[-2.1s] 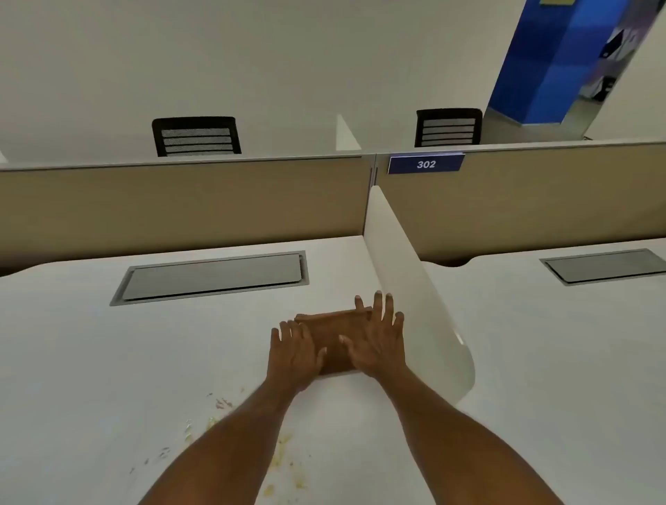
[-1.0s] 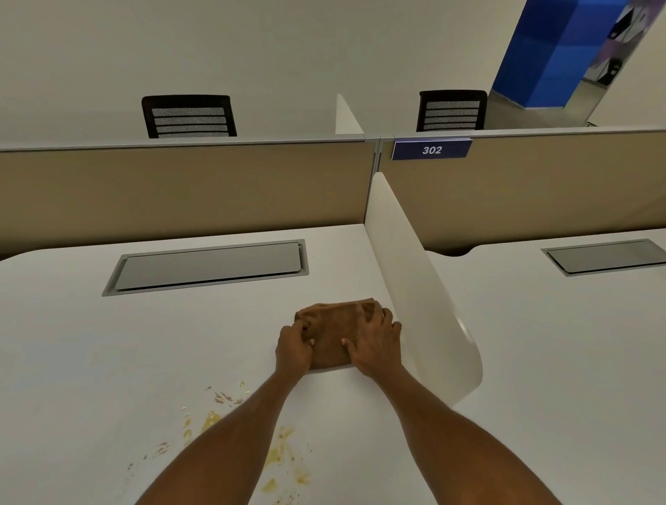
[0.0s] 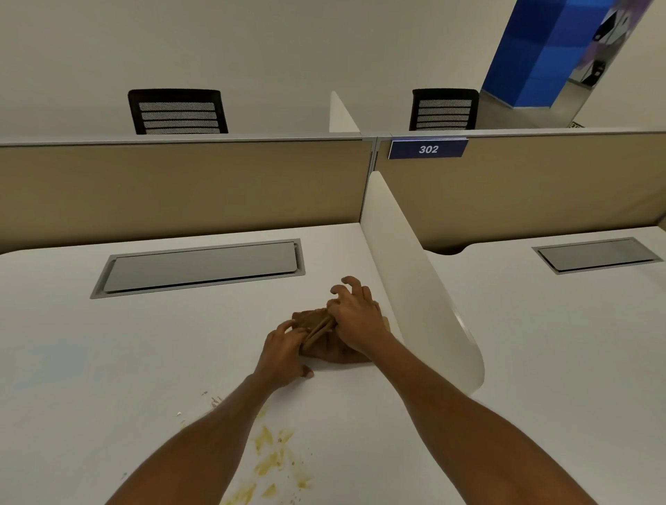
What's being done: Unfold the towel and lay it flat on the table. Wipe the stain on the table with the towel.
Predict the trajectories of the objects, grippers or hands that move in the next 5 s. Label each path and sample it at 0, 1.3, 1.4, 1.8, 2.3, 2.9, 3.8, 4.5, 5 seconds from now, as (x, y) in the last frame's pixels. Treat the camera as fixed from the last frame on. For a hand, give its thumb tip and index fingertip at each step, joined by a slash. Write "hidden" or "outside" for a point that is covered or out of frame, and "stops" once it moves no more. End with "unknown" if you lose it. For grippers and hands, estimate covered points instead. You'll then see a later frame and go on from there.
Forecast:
brown towel: (335, 338) (281, 341) (271, 346) (220, 431) (235, 412) (241, 394) (230, 400) (190, 451) outside
left hand: (314, 377)/(312, 338) (237, 333)/(223, 309) (221, 326)/(208, 314) (130, 407)/(135, 392) (177, 385)/(173, 378) (185, 371)/(173, 349) (125, 438)/(123, 399) outside/(97, 445) outside/(77, 486)
right hand: (342, 316)/(341, 317) (365, 294)/(363, 302) (360, 298)/(358, 307) (335, 363)/(329, 365) (287, 348)/(303, 349) (231, 360)/(247, 329) (170, 409)/(188, 371) (113, 493)/(135, 437) outside

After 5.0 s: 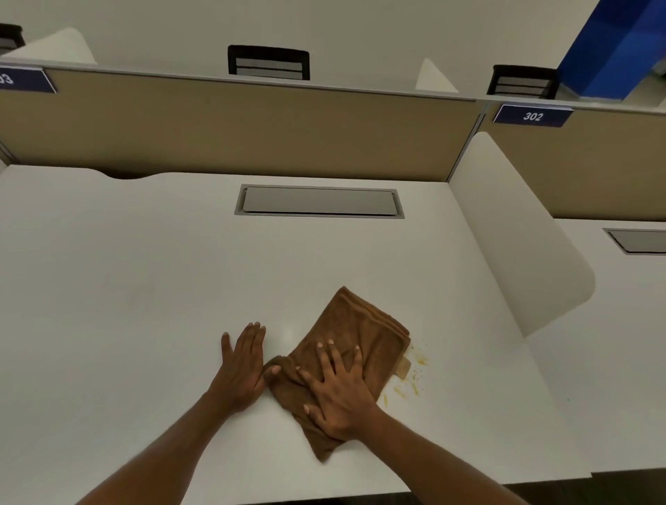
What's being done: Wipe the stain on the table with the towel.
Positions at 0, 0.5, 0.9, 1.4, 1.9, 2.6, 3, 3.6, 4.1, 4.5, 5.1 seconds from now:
brown towel: (341, 364) (387, 403) (449, 374) (438, 348) (389, 323) (356, 332) (340, 352) (339, 403) (397, 401) (444, 394) (447, 380)
right hand: (303, 403)/(300, 365) (363, 437)/(362, 397) (416, 366)/(426, 339) (396, 335)/(406, 310) (341, 317)/(346, 293) (300, 347)/(300, 318) (290, 408)/(280, 373) (320, 488)/(300, 463) (433, 478)/(402, 453) (482, 450)/(468, 445) (427, 390)/(435, 370)

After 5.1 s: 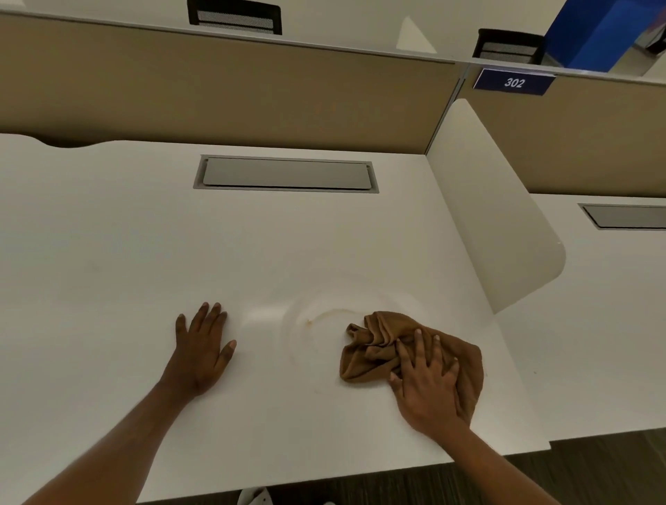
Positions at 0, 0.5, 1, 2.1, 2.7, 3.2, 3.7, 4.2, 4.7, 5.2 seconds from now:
brown towel: (412, 359) (381, 296) (308, 334) (437, 381) (446, 343) (418, 299) (326, 315) (320, 382) (416, 387) (433, 330)
right hand: (392, 369)/(401, 349) (351, 300)/(358, 281) (280, 364)/(279, 340) (415, 371)/(439, 358) (414, 329)/(450, 314) (386, 286)/(416, 271) (292, 316)/(316, 287) (293, 397)/(312, 348) (384, 391)/(403, 351) (396, 321)/(427, 303)

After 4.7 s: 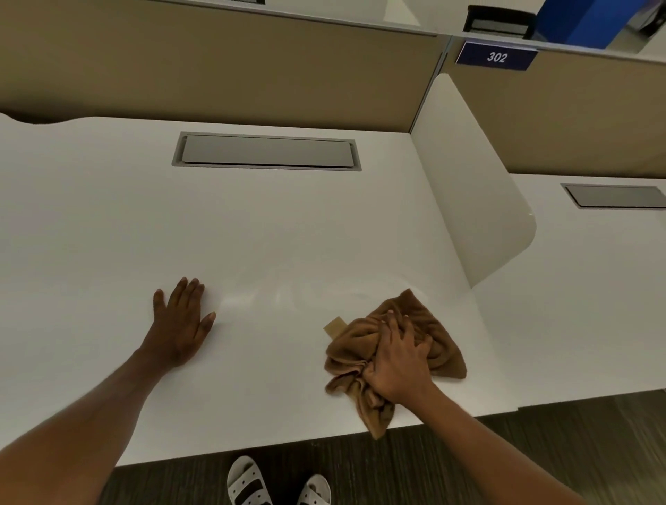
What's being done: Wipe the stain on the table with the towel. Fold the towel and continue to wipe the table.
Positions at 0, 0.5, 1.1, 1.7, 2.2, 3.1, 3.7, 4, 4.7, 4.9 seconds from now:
brown towel: (393, 356) (412, 303) (371, 329) (336, 399) (333, 398) (356, 379) (443, 381) (412, 373) (405, 366) (398, 365)
left hand: (213, 312)/(198, 292) (214, 309)/(197, 295) (216, 316)/(198, 299) (300, 327)/(288, 301) (346, 350)/(342, 323) (363, 311)/(372, 300) (407, 344)/(401, 337) (359, 349)/(355, 344) (342, 348)/(337, 347) (334, 353)/(328, 354)
right hand: (362, 360)/(382, 323) (375, 295)/(407, 277) (331, 331)/(361, 299) (325, 385)/(325, 381) (368, 347)/(380, 342) (384, 332)/(387, 324) (447, 330)/(446, 298) (403, 325)/(391, 307) (332, 404)/(354, 337) (340, 386)/(343, 343)

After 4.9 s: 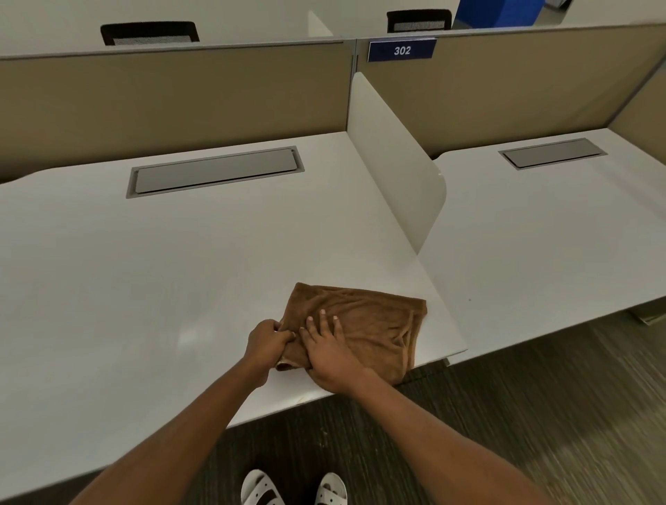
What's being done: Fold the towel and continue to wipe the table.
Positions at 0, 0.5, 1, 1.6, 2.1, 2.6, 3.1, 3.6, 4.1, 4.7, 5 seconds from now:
brown towel: (354, 331) (346, 359) (343, 359) (341, 359) (351, 357) (386, 348) (426, 342) (435, 334) (440, 336) (467, 339) (488, 332)
left hand: (293, 331)/(288, 334) (280, 344)/(269, 349) (268, 351)/(262, 336) (263, 352)/(261, 336) (273, 356)/(265, 327) (276, 358)/(268, 327) (276, 357)/(269, 328) (277, 356)/(269, 328) (277, 356)/(265, 330) (371, 313)/(345, 293) (404, 301)/(376, 287)
right hand: (304, 360)/(302, 323) (312, 421)/(301, 377) (270, 373)/(307, 328) (271, 419)/(293, 368) (291, 408)/(309, 364) (337, 396)/(355, 350) (386, 388)/(405, 339) (414, 377)/(425, 322) (447, 346)/(431, 317) (472, 344)/(451, 311) (489, 323)/(479, 307)

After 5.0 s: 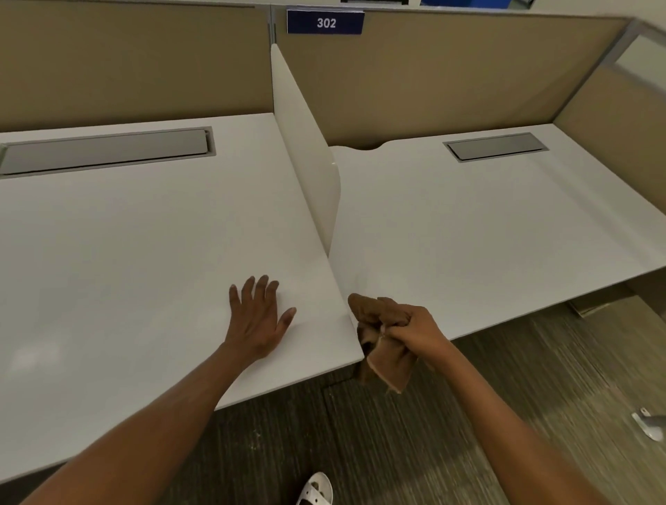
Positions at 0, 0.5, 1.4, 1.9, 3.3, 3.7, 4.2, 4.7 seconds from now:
brown towel: (382, 338) (373, 307) (341, 296) (360, 361) (347, 322) (352, 366) (315, 378) (230, 402)
left hand: (292, 305)/(272, 287) (298, 293)/(281, 273) (300, 294)/(282, 268) (301, 294)/(283, 270) (299, 295)/(283, 272) (298, 296)/(282, 272) (297, 296)/(285, 272) (218, 340)/(226, 312)
right hand: (383, 328)/(376, 310) (380, 283)/(369, 288) (337, 288)/(336, 291) (359, 349)/(352, 348) (347, 308)/(340, 309) (358, 358)/(347, 349) (317, 368)/(337, 358) (222, 388)/(235, 383)

